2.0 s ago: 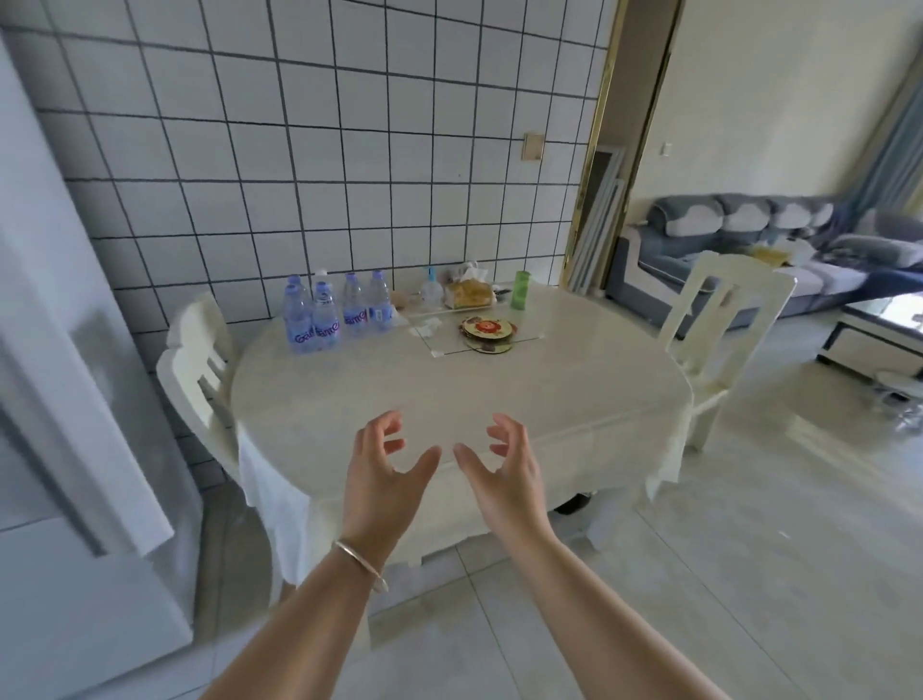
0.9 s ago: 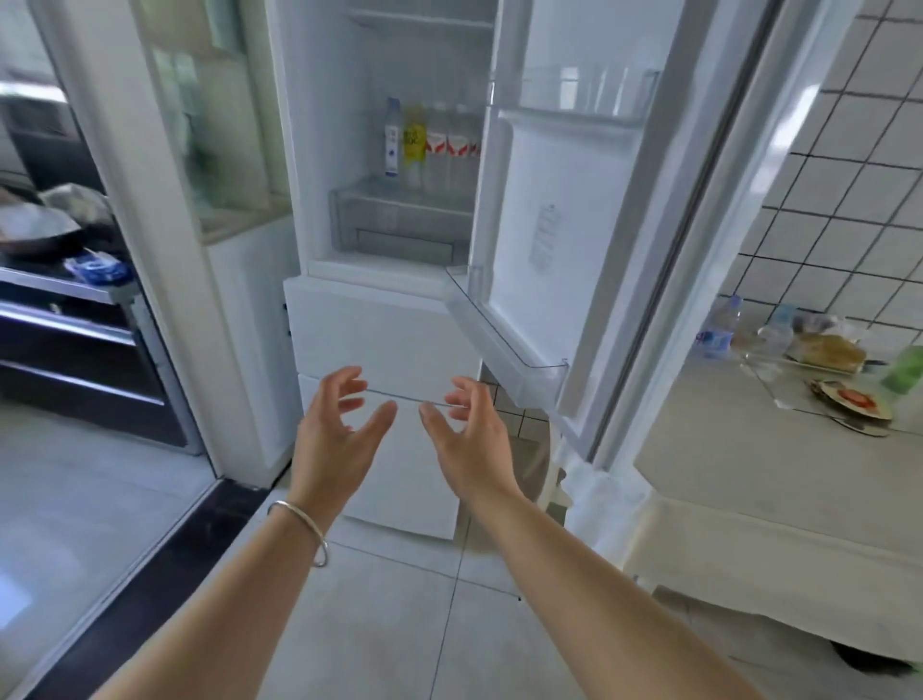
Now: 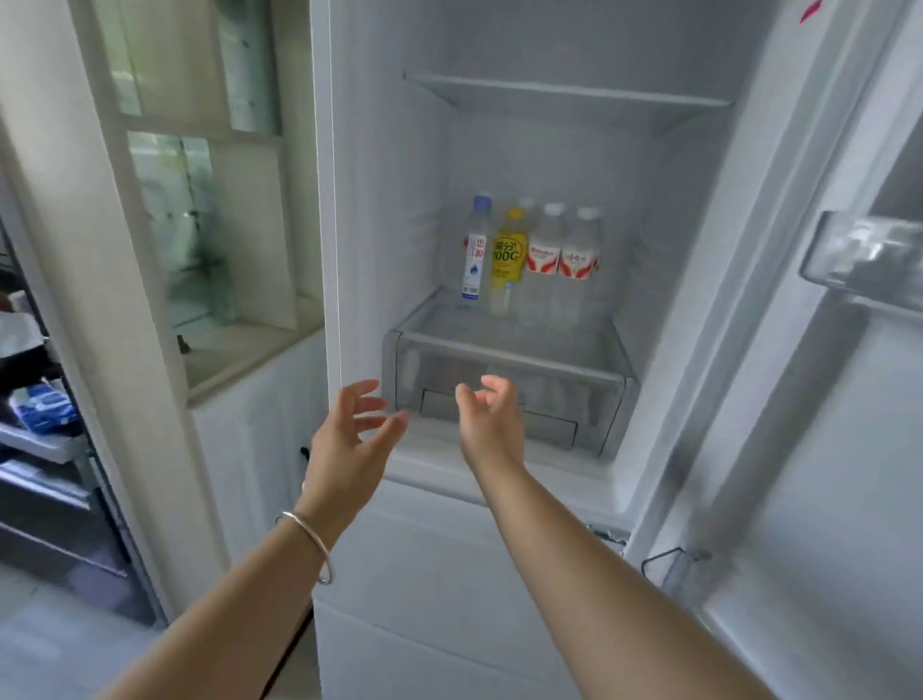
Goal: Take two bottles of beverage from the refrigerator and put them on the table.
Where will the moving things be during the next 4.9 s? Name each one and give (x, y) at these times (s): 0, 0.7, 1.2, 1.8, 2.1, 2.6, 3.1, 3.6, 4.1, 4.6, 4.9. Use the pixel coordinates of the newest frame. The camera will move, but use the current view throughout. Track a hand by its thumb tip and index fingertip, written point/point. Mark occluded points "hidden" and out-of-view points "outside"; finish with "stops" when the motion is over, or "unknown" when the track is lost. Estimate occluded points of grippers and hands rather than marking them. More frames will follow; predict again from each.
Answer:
clear bottle with blue cap and white label: (475, 255) (475, 255) (475, 251) (465, 254) (458, 254) (458, 259) (626, 600) hidden hidden outside outside
bottle with yellow cap and yellow label: (506, 263) (506, 263) (506, 257) (497, 262) (493, 261) (511, 272) outside hidden hidden hidden outside
left hand: (405, 410)/(385, 383) (476, 288)/(469, 278) (484, 273)/(469, 257) (481, 270)/(464, 261) (477, 267)/(458, 259) (478, 273)/(480, 272) outside/(702, 603) unknown
right hand: (462, 382)/(481, 376) (492, 281)/(512, 277) (486, 272)/(526, 254) (480, 267)/(509, 267) (472, 269)/(501, 266) (475, 271)/(523, 267) (706, 682)/outside unknown

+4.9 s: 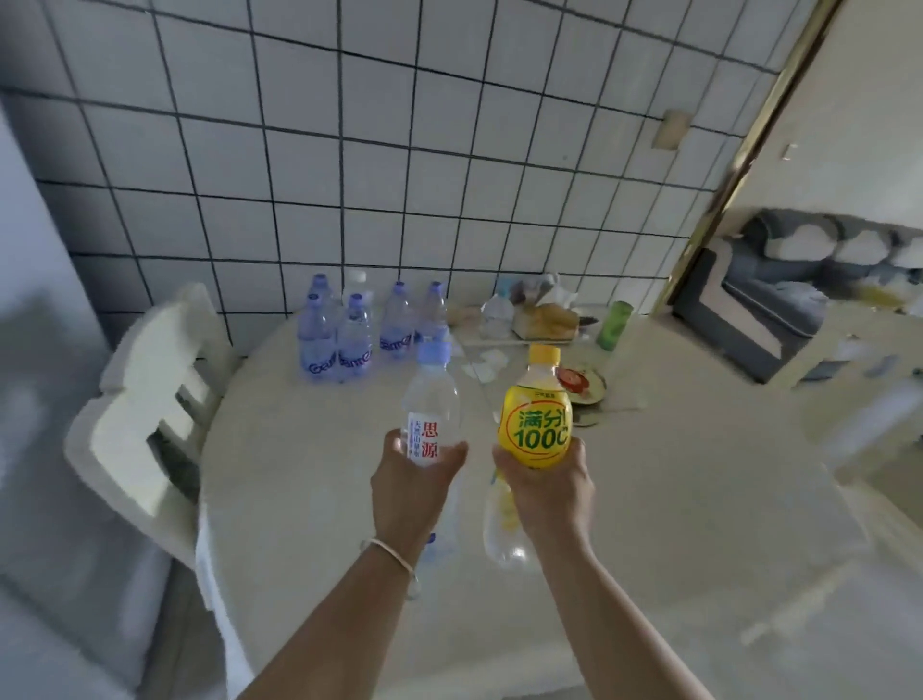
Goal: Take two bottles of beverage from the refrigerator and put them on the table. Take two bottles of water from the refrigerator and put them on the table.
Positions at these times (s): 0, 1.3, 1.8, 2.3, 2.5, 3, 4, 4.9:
clear bottle with blue cap and white label: (431, 439) (403, 335) (402, 338) (402, 338) (402, 338) (402, 338) (402, 338) hidden
bottle with yellow cap and yellow label: (532, 442) (443, 329) (441, 336) (441, 336) (441, 336) (441, 336) (441, 336) hidden
left hand: (460, 440)/(431, 441) (420, 345)/(396, 329) (426, 344)/(389, 331) (442, 358)/(413, 334) (441, 397)/(403, 366) (508, 623)/(452, 551) unknown
right hand: (498, 442)/(538, 439) (425, 342)/(445, 331) (434, 365)/(454, 349) (465, 354)/(483, 340) (478, 381)/(496, 364) (564, 602)/(590, 551) unknown

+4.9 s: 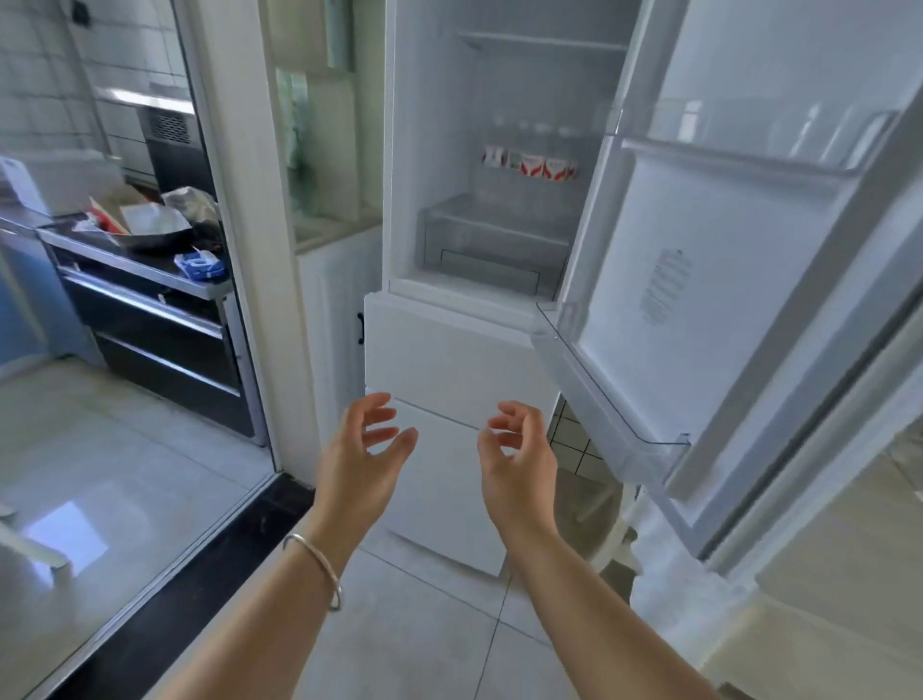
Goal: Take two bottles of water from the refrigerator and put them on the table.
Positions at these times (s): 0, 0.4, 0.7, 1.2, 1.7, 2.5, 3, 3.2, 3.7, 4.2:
water bottle with white cap and red-white label: (532, 167) (532, 167) (532, 167) (532, 167) (532, 167) (532, 166) (525, 159) (518, 149) (488, 170) (544, 267)
water bottle with white cap and red-white label: (557, 170) (557, 170) (557, 170) (557, 170) (557, 170) (556, 172) (549, 163) (543, 153) (517, 180) (556, 291)
left hand: (412, 424)/(392, 392) (422, 289)/(411, 268) (427, 247)/(421, 231) (473, 199)/(470, 187) (513, 183)/(511, 177) (542, 165)/(540, 163) (534, 157)/(528, 154) (529, 144)/(523, 141) (492, 154)/(509, 165) (537, 238)/(584, 258)
right hand: (485, 426)/(493, 403) (444, 292)/(449, 282) (454, 259)/(463, 249) (494, 218)/(500, 208) (537, 185)/(550, 185) (543, 173)/(552, 170) (537, 160)/(555, 160) (529, 147)/(548, 149) (508, 174)/(529, 173) (541, 255)/(602, 276)

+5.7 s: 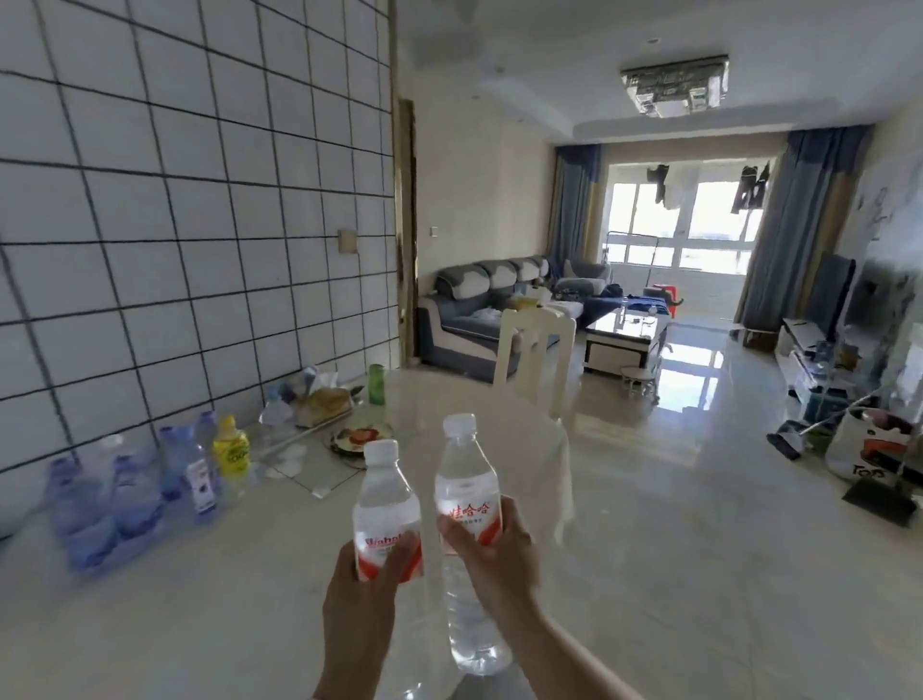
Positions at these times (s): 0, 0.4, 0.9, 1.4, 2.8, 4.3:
water bottle with white cap and red-white label: (389, 560) (293, 521) (149, 523) (104, 528) (92, 542) (92, 542)
water bottle with white cap and red-white label: (470, 540) (371, 474) (216, 476) (156, 487) (139, 514) (139, 514)
left hand: (408, 535)/(397, 537) (299, 493)/(290, 522) (158, 494)/(147, 527) (131, 515)/(98, 540) (101, 541)/(47, 554) outside
right hand: (444, 520)/(471, 512) (345, 477)/(364, 481) (194, 487)/(217, 482) (129, 510)/(151, 492) (166, 503)/(182, 483) (454, 649)/(433, 602)

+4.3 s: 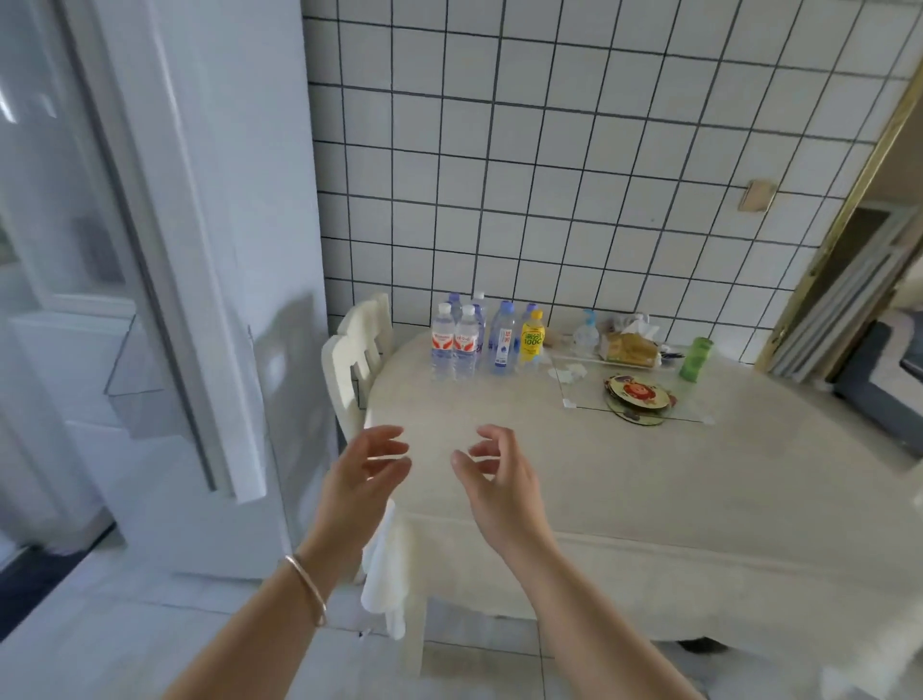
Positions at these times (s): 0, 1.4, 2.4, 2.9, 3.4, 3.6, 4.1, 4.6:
water bottle with white cap and red-white label: hidden (173, 161) (173, 161) (173, 161) (173, 161) (174, 160) (171, 161) (135, 143)
water bottle with white cap and red-white label: hidden (199, 164) (199, 164) (199, 164) (199, 164) (200, 165) (193, 164) (163, 148)
left hand: (406, 462)/(407, 436) outside (119, 186)/(116, 175) (160, 183)/(155, 173) (178, 169)/(172, 165) (184, 162)/(180, 159) (171, 154)/(183, 166) (137, 133)/(151, 148)
right hand: (453, 451)/(472, 429) outside (139, 189)/(157, 189) (177, 177)/(204, 171) (189, 182)/(215, 167) (192, 173)/(221, 172) (179, 166)/(210, 169) (153, 151)/(173, 146)

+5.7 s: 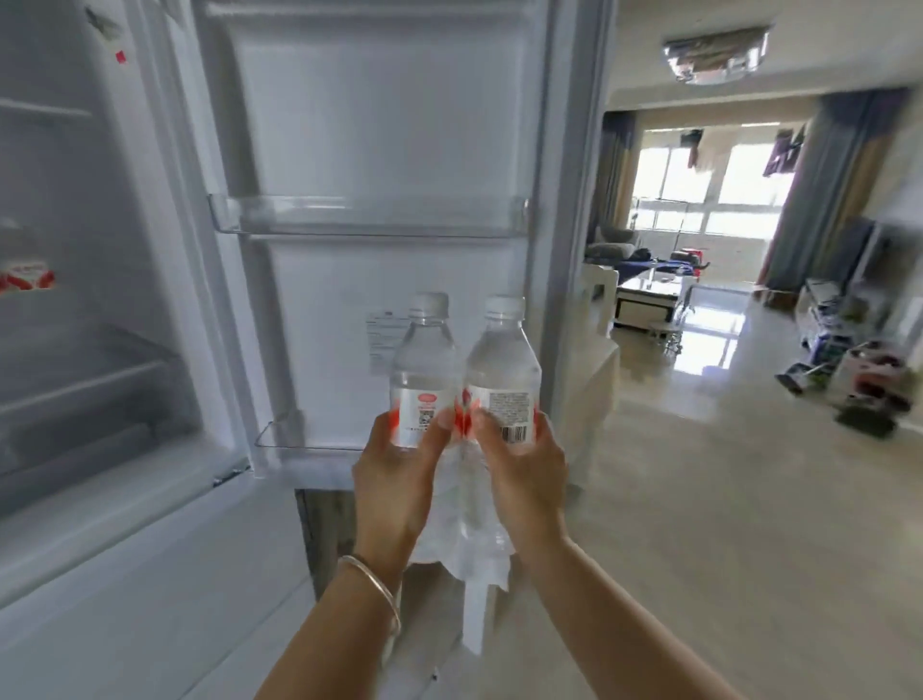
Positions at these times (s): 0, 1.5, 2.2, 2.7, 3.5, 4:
water bottle with white cap and red-white label: (425, 419) (569, 316) (460, 326) (421, 348) stops
water bottle with white cap and red-white label: (499, 420) (601, 309) (484, 312) (442, 338) (433, 342) (436, 346)
left hand: (451, 401)/(433, 401) (577, 305)/(566, 319) (467, 318)/(457, 332) (437, 352)/(418, 352) stops
right hand: (472, 407)/(495, 403) (594, 300)/(588, 314) (479, 312)/(473, 324) (436, 346)/(436, 349) (434, 354)/(430, 349) (437, 360)/(433, 352)

